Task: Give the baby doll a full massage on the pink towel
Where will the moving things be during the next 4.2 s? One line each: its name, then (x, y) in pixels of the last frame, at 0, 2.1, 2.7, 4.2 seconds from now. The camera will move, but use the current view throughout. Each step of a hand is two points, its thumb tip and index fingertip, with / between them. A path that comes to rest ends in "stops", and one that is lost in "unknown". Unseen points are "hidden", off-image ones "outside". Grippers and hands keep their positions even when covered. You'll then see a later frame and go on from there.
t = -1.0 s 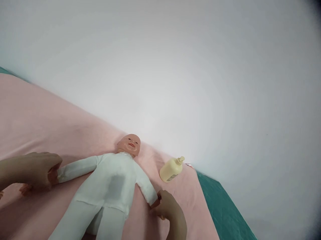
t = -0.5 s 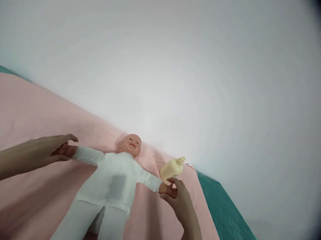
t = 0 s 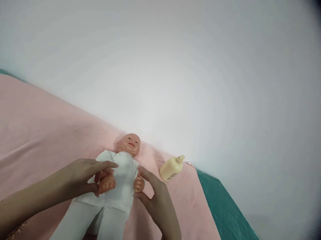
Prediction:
right hand: (137, 194)/(137, 168) (161, 187)/(160, 170) (113, 201)/(116, 167) (168, 199)/(167, 186)

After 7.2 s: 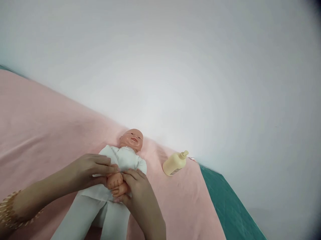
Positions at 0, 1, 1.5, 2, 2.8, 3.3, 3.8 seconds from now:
left hand: (111, 174)/(118, 173) (61, 138)/(45, 144) (65, 138)/(54, 141) unknown
right hand: (114, 193)/(115, 178) (171, 202)/(170, 194) (171, 197)/(167, 184) (136, 189)/(138, 162) (127, 188)/(123, 168) (171, 195)/(169, 181) (169, 192)/(167, 177)

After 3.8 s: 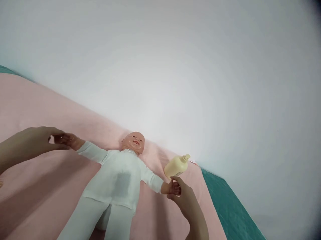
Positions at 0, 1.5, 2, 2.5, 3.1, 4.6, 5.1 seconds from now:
baby doll with white body: (117, 185) (117, 185) (117, 185) (116, 185) (116, 186) (116, 184) (118, 174)
left hand: (71, 142)/(62, 141) (81, 143)/(77, 139) unknown
right hand: (170, 196)/(169, 180) (169, 189)/(165, 173) (172, 200)/(172, 193) (157, 184)/(160, 163) (123, 200)/(123, 171) unknown

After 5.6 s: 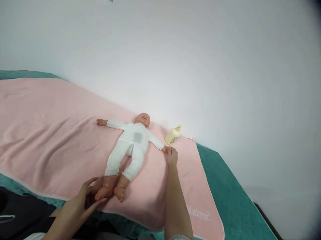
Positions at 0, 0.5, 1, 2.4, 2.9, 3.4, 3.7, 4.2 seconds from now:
left hand: (99, 195)/(96, 180) (94, 184)/(95, 171) (114, 156)/(114, 148) unknown
right hand: (170, 146)/(167, 149) (169, 143)/(172, 141) (151, 136)/(152, 130) (146, 116)/(145, 116) (163, 130)/(163, 129) (159, 137)/(163, 132) (147, 141)/(143, 134) (145, 142)/(138, 136)

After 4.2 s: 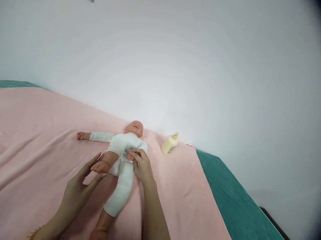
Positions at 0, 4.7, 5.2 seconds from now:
left hand: (103, 168)/(97, 155) (103, 125)/(103, 122) (122, 122)/(122, 120)

